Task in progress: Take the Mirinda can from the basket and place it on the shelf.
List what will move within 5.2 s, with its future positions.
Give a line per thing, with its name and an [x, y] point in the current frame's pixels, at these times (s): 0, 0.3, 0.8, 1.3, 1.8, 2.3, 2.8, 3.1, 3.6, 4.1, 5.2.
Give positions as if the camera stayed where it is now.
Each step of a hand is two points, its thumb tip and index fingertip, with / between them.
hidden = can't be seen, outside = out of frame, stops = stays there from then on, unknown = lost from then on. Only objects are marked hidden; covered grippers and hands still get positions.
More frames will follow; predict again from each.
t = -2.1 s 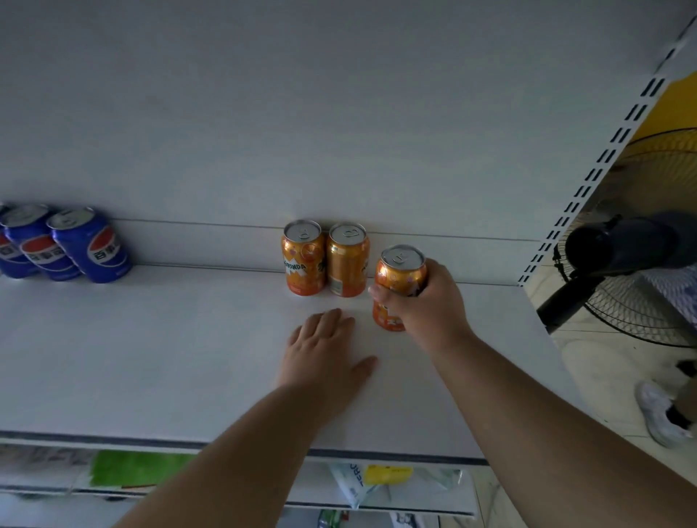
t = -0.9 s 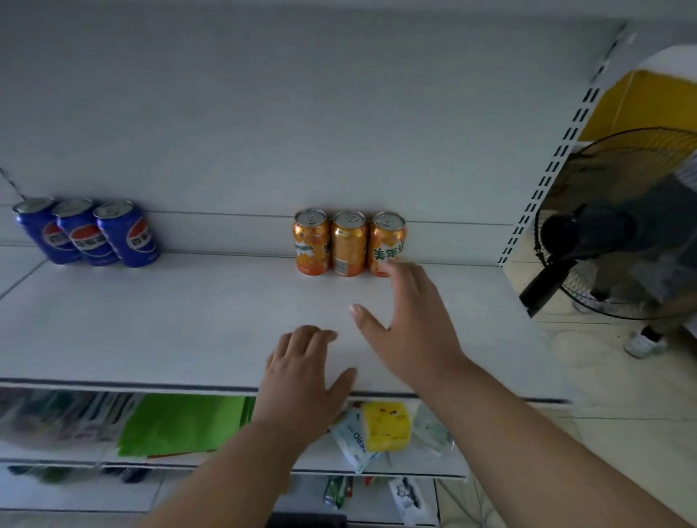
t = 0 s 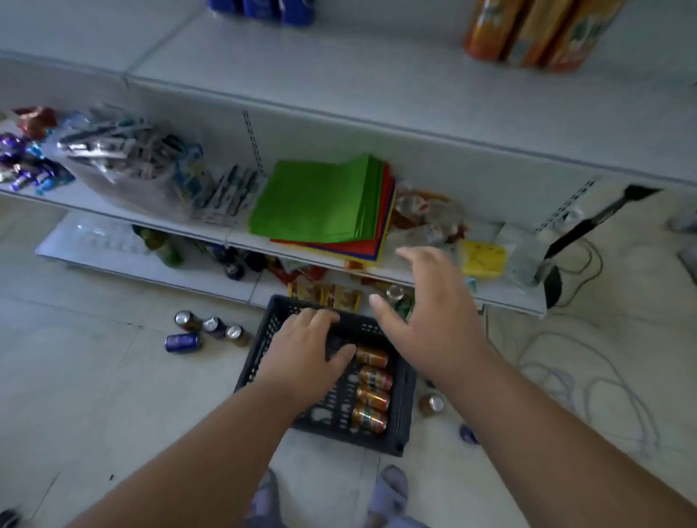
orange Mirinda can: [371, 356] [371, 356] [371, 356] [372, 358] [329, 355] [327, 370] [307, 382] [272, 440] [473, 461] outside [660, 28]
orange Mirinda can: [376, 378] [376, 378] [376, 378] [376, 378] [364, 375] [365, 372] [337, 382] [362, 419] outside hidden outside
left hand: [353, 341]/[337, 311] [350, 378]/[340, 363] [362, 350]/[360, 362] [370, 342]/[362, 352] [317, 340]/[326, 342] [325, 353]/[336, 355] [307, 364]/[322, 363] [277, 389]/[319, 376] [494, 384]/[472, 373] outside [694, 34]/[641, 6]
right hand: [374, 296]/[397, 254] [361, 365]/[375, 338] [366, 363]/[377, 345] [373, 370]/[382, 352] [361, 368]/[365, 355] [358, 379]/[370, 364] [321, 373]/[334, 370] [353, 386]/[341, 393] outside/[606, 438] unknown

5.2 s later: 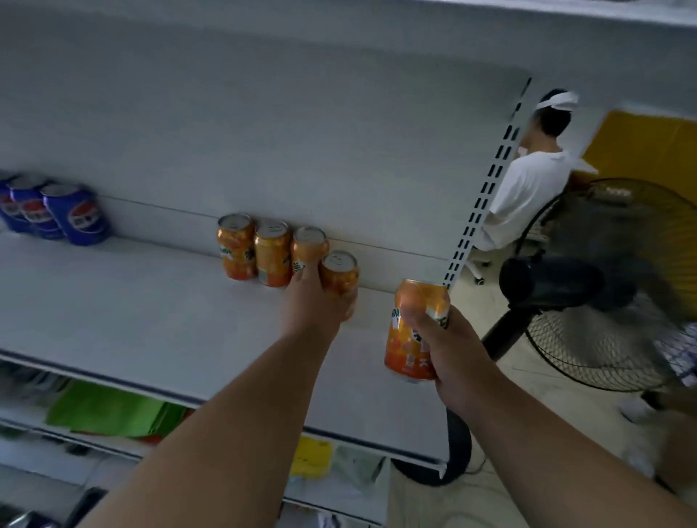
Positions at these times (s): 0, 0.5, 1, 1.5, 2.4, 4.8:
orange Mirinda can: [339, 282] [340, 273] [348, 267] stops
orange Mirinda can: [417, 330] [406, 320] [397, 311] [387, 283] [384, 275] [384, 275]
left hand: [361, 291]/[328, 263] [350, 293]/[332, 292] [372, 363]/[359, 316] [378, 366]/[359, 309] [360, 403]/[350, 359] outside
right hand: [400, 307]/[405, 300] [388, 302]/[400, 295] [372, 308]/[395, 293] [366, 304]/[399, 284] [372, 405]/[435, 343] outside

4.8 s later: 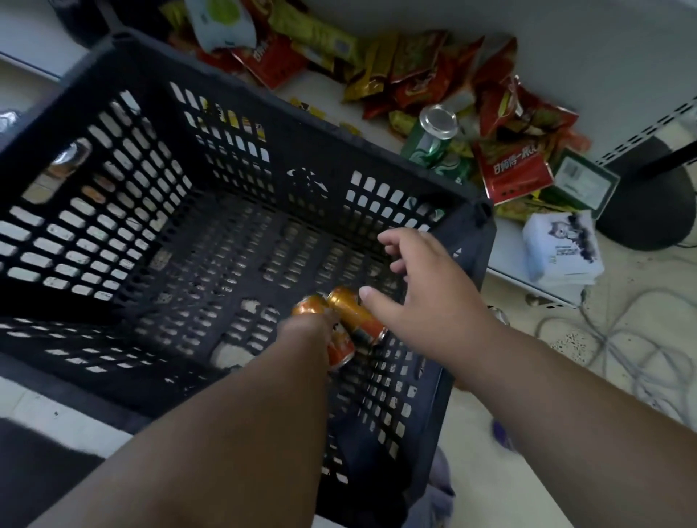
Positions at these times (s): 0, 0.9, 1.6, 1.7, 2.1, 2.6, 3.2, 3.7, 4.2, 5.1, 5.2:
orange Mirinda can: [325, 330] [222, 296] hidden hidden hidden hidden hidden hidden hidden hidden hidden
orange Mirinda can: [357, 314] [329, 310] hidden hidden hidden hidden hidden hidden hidden hidden hidden
left hand: [345, 302]/[314, 325] [252, 281]/[209, 265] unknown
right hand: [356, 286]/[374, 228] [327, 326]/[348, 289] unknown

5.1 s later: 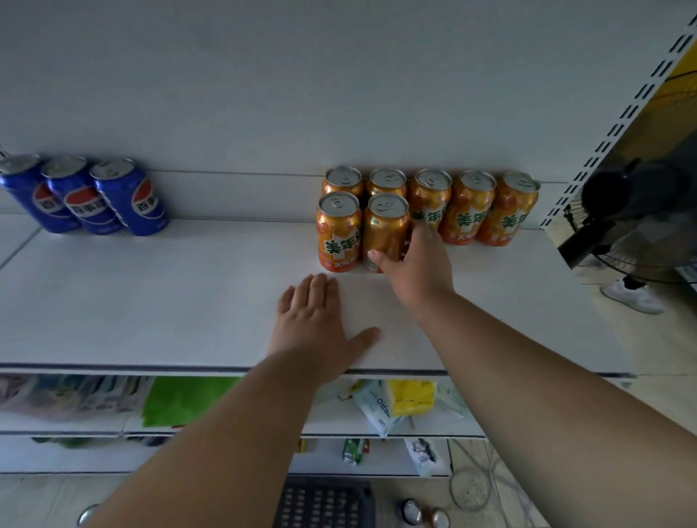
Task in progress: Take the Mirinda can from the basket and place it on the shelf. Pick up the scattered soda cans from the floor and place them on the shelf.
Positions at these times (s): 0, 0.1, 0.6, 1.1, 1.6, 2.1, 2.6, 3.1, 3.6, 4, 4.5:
blue Pepsi can: [411, 511] [411, 511] [411, 511] [411, 511] [411, 511] [411, 511] [411, 511] [411, 511] [420, 526] outside outside
left hand: [377, 323]/[330, 270] [378, 325]/[330, 272] [360, 484]/[334, 401] outside outside outside outside outside outside outside outside
right hand: [369, 251]/[401, 230] [372, 255]/[409, 231] [357, 434]/[414, 363] outside outside outside outside [405, 527]/[421, 505] outside/[429, 512] outside outside

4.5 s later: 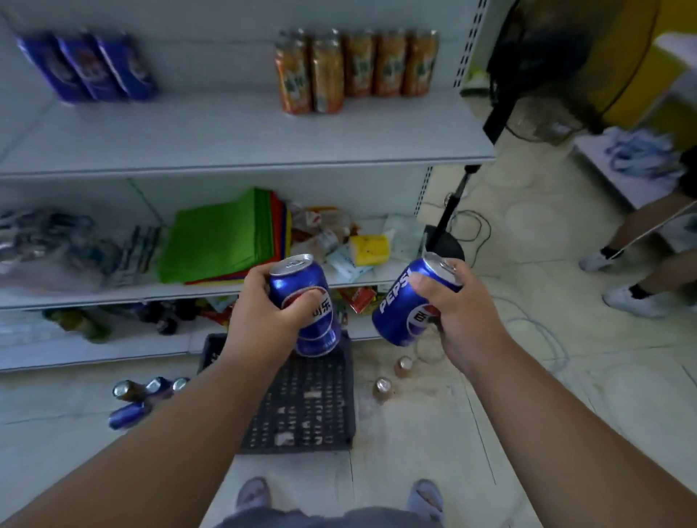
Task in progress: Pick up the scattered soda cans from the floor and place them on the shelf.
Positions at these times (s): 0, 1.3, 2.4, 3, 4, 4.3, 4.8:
blue Pepsi can: [304, 305] [11, 124] [151, 55] [157, 62] stops
blue Pepsi can: [416, 298] [38, 112] [173, 95] [185, 92] [197, 65] [189, 58] [189, 64]
left hand: [322, 296]/[294, 270] [18, 96]/[8, 85] [151, 63]/[148, 24] [150, 95]/[141, 67] [169, 128]/[158, 101] [169, 128]/[158, 102] [109, 144]/[108, 121]
right hand: [406, 286]/[419, 268] outside/[37, 70] [143, 79]/[176, 63] [157, 85]/[190, 62] [181, 68]/[202, 35] [169, 65]/[198, 30] [53, 73]/[83, 28]

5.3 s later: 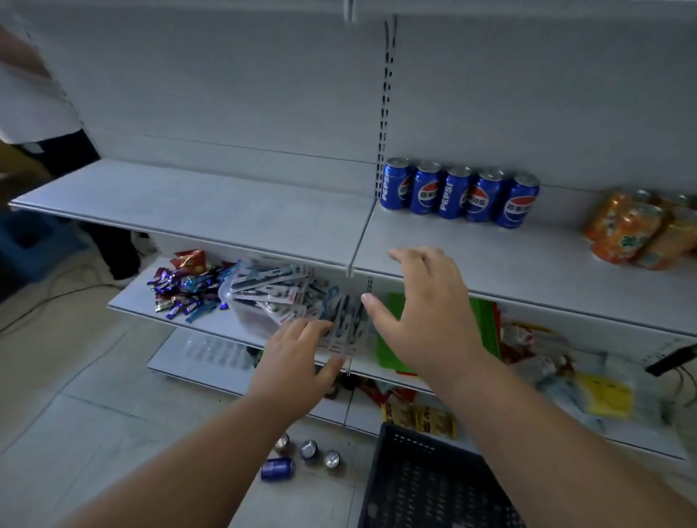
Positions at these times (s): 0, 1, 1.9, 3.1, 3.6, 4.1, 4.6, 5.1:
blue Pepsi can: [277, 469] [277, 469] [265, 483] [191, 445] [313, 330] [358, 226] [383, 200] [395, 196]
blue Pepsi can: [309, 451] [309, 451] [302, 451] [242, 386] [399, 300] [427, 244] [423, 219] [433, 214]
left hand: [344, 352]/[331, 321] [276, 478]/[270, 463] [266, 496]/[258, 470] [192, 464]/[186, 420] [291, 312]/[317, 336] [370, 228]/[368, 226] [396, 218]/[382, 196] [400, 212]/[385, 190]
right hand: [367, 295]/[392, 256] [282, 452]/[297, 432] [295, 460]/[303, 439] [232, 391]/[248, 346] [394, 286]/[408, 231] [425, 228]/[441, 189] [418, 206]/[436, 175] [425, 207]/[444, 181]

